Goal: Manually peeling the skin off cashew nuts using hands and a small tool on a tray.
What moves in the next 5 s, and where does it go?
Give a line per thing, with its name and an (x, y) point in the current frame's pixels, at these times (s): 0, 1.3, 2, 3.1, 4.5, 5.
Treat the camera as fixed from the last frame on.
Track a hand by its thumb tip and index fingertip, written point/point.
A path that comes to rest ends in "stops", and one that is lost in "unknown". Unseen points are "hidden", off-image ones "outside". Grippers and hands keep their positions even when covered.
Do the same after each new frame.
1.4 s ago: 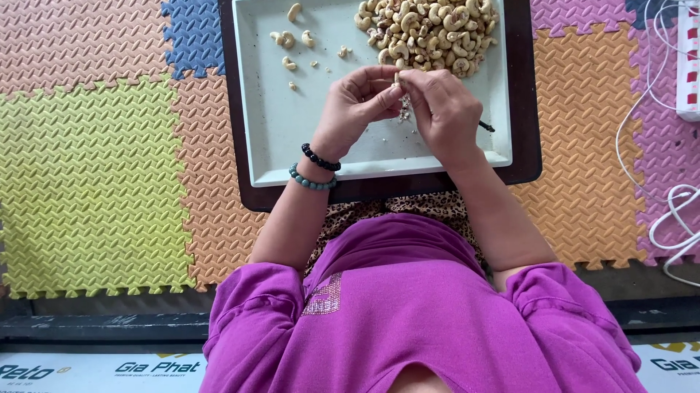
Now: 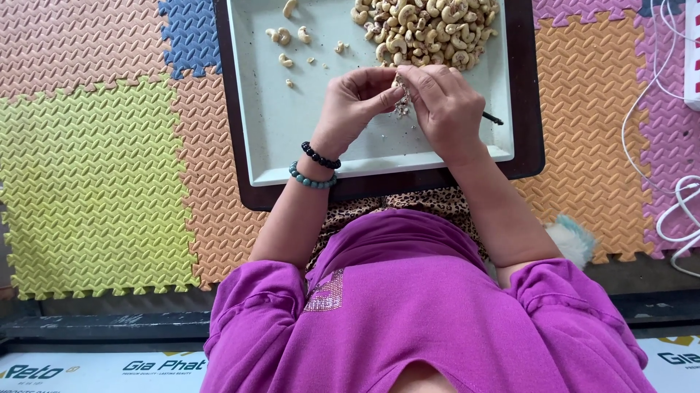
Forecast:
whole cashew nut: (398, 81) (393, 76) (391, 69) (396, 76) (397, 76) (392, 72)
left hand: (396, 95)/(396, 73) (393, 92)/(391, 68) (394, 90)/(389, 55) (394, 95)/(396, 62) (391, 90)/(396, 63) (393, 91)/(393, 56)

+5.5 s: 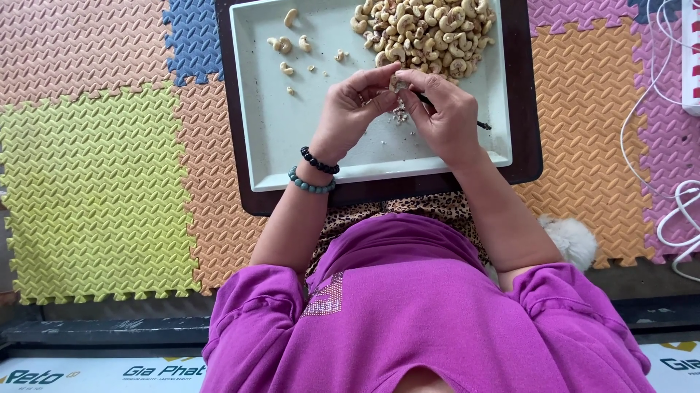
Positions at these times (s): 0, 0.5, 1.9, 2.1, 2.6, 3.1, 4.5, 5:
whole cashew nut: (398, 83) (396, 83) (311, 44) (274, 29) stops
broken cashew piece: (341, 56) (341, 56) (341, 56) (341, 56) (341, 56) (341, 56) (397, 77) (399, 80)
whole cashew nut: hidden hidden hidden hidden (346, 72) (307, 37) (379, 110) hidden
left hand: (394, 99)/(395, 67) (396, 102)/(396, 68) (316, 53)/(309, 39) (345, 51)/(349, 41) (352, 55)/(359, 27) (312, 47)/(311, 22) (388, 85)/(391, 66) (393, 93)/(395, 64)
right hand: (401, 94)/(401, 72) (402, 93)/(401, 73) (413, 81)/(412, 63) (417, 77)/(415, 60) (419, 78)/(418, 60) (414, 79)/(412, 65) (404, 89)/(402, 70) (399, 95)/(402, 73)

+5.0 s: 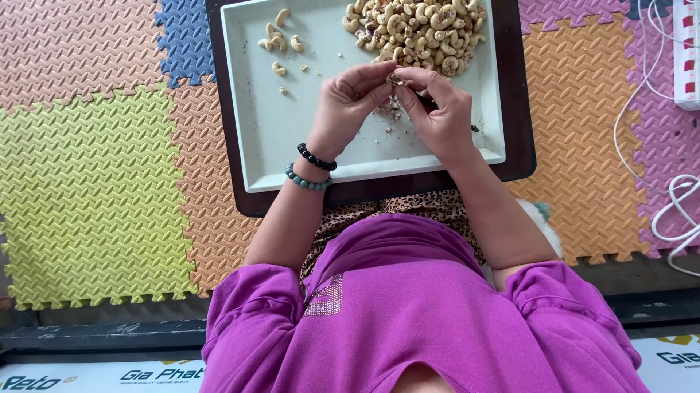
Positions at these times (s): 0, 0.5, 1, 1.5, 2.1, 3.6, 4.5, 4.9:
broken cashew piece: (395, 80) (390, 79) (389, 79) (387, 75) (389, 72) (296, 52) stops
whole cashew nut: hidden hidden hidden (373, 106) (376, 107) (379, 100) (390, 80) (389, 82)
left hand: (390, 93)/(391, 64) (391, 94)/(389, 66) (388, 92)/(384, 64) (379, 80)/(388, 69) (384, 85)/(387, 63) (377, 106)/(386, 95) (389, 94)/(392, 67) (386, 95)/(389, 70)
right hand: (395, 95)/(399, 72) (398, 85)/(397, 69) (397, 85)/(392, 69) (398, 86)/(395, 68) (397, 88)/(395, 66) (408, 75)/(407, 62) (391, 94)/(396, 72) (391, 93)/(393, 69)

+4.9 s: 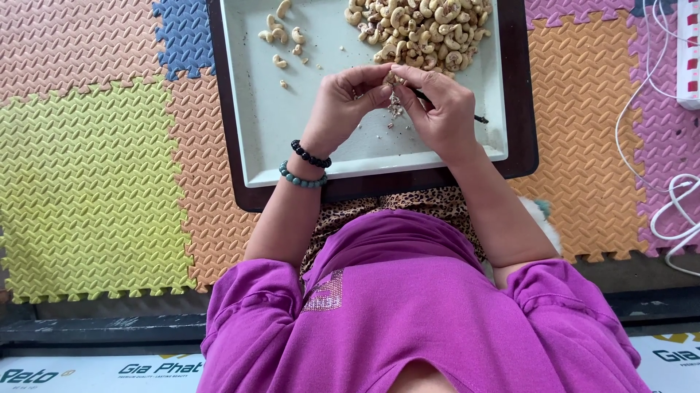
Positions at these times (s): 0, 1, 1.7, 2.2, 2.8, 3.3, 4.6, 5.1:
left hand: (388, 93)/(391, 68) (386, 87)/(393, 71) (388, 92)/(387, 68) (389, 85)/(387, 63) (376, 75)/(387, 59) (379, 78)/(387, 58) (391, 93)/(391, 63) (393, 93)/(390, 63)

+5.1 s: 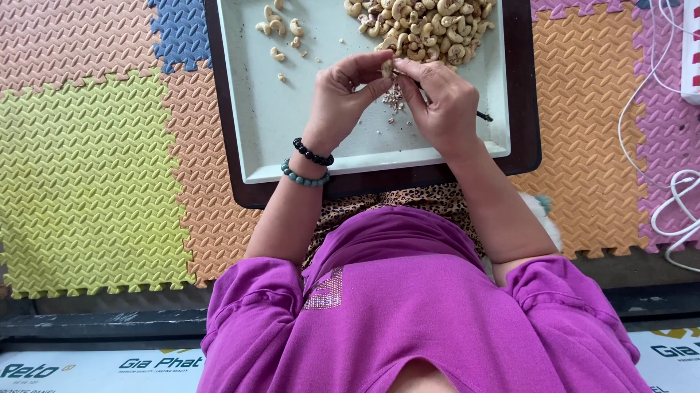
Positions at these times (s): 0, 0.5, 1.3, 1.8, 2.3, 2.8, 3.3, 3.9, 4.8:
left hand: (392, 87)/(389, 56) (393, 89)/(392, 61) (388, 85)/(392, 61) (393, 93)/(391, 61) (384, 82)/(388, 51) (387, 85)/(391, 60) (383, 81)/(385, 48) (378, 70)/(383, 48) (386, 83)/(389, 62)

